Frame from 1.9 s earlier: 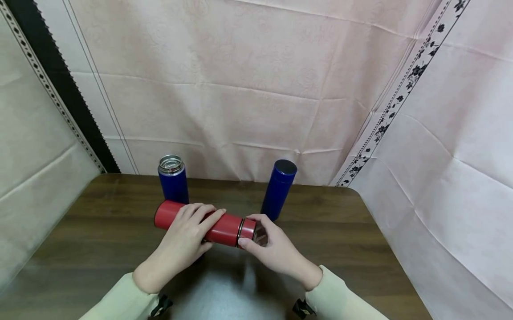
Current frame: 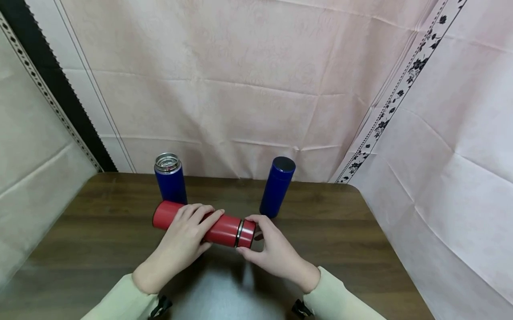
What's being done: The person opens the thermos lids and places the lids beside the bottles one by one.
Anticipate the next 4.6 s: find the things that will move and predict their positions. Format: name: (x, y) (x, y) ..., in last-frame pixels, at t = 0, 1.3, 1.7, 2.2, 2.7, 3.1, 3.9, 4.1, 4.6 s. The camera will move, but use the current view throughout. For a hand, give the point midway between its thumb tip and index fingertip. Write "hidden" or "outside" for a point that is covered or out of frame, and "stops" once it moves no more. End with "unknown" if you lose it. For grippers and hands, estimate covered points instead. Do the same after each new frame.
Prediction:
red thermos bottle: (197, 223) (188, 219) (203, 208) (219, 191) (218, 185) stops
red thermos lid: (247, 234) (251, 231) (254, 232) (253, 233) (243, 232) (234, 232) (232, 238) stops
left hand: (216, 228) (203, 220) (213, 208) (224, 193) (221, 180) stops
right hand: (240, 235) (245, 229) (248, 230) (248, 232) (239, 231) (230, 231) (229, 239) stops

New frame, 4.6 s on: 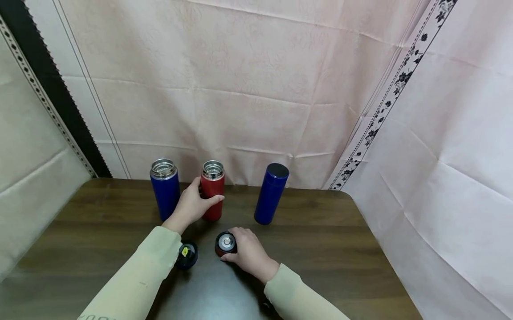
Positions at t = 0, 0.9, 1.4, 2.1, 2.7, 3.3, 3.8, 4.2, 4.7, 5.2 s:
slim blue thermos bottle: (269, 198) (269, 198) (269, 198) (269, 198) (269, 198) (269, 198) (267, 202) (263, 208) (258, 210) (244, 224)
blue thermos lid: (277, 173) (277, 173) (277, 173) (277, 173) (277, 173) (277, 174) (271, 180) (265, 192) (273, 190) (267, 201)
left hand: (212, 187) (217, 185) (214, 183) (209, 194) (233, 198) (253, 192) (264, 195) (264, 203) (265, 205) (254, 222)
right hand: (223, 246) (223, 247) (237, 235) (273, 216) (287, 198) (278, 174) (270, 180) (263, 192) (271, 191) (267, 203)

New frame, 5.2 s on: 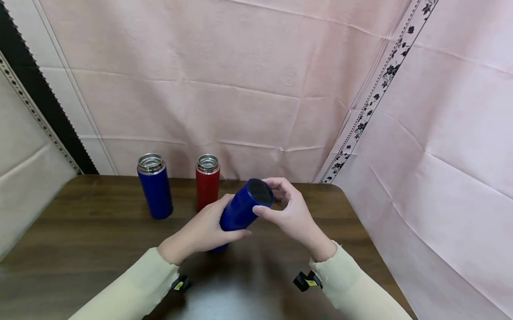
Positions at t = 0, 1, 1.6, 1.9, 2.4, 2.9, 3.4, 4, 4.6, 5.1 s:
slim blue thermos bottle: (234, 218) (208, 224) (208, 229) (206, 229) (209, 230) (211, 240) (200, 229) (196, 225) stops
blue thermos lid: (257, 194) (254, 215) (247, 223) (246, 223) (250, 226) (247, 232) (246, 224) (243, 224) (242, 227) (238, 230)
left hand: (245, 215) (229, 224) (224, 231) (222, 231) (225, 234) (224, 242) (219, 230) (214, 227) stops
right hand: (257, 195) (246, 215) (240, 224) (238, 224) (242, 226) (238, 233) (239, 223) (237, 225) (236, 227) (233, 229)

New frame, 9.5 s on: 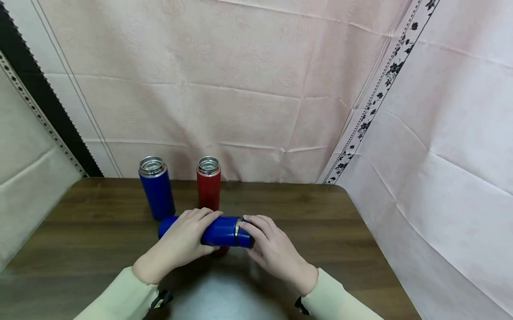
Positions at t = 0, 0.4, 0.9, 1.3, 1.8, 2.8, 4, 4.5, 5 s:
slim blue thermos bottle: (200, 230) (199, 230) (198, 228) (197, 230) (195, 230) (227, 211) (249, 187) (250, 185) (253, 186)
blue thermos lid: (246, 234) (246, 231) (246, 235) (247, 237) (247, 234) (269, 235) (264, 234) (259, 237) (255, 234)
left hand: (220, 231) (219, 230) (216, 231) (216, 231) (214, 230) (235, 212) (252, 182) stops
right hand: (243, 235) (241, 233) (240, 232) (239, 237) (242, 234) (263, 234) (259, 231) (255, 238) (253, 235)

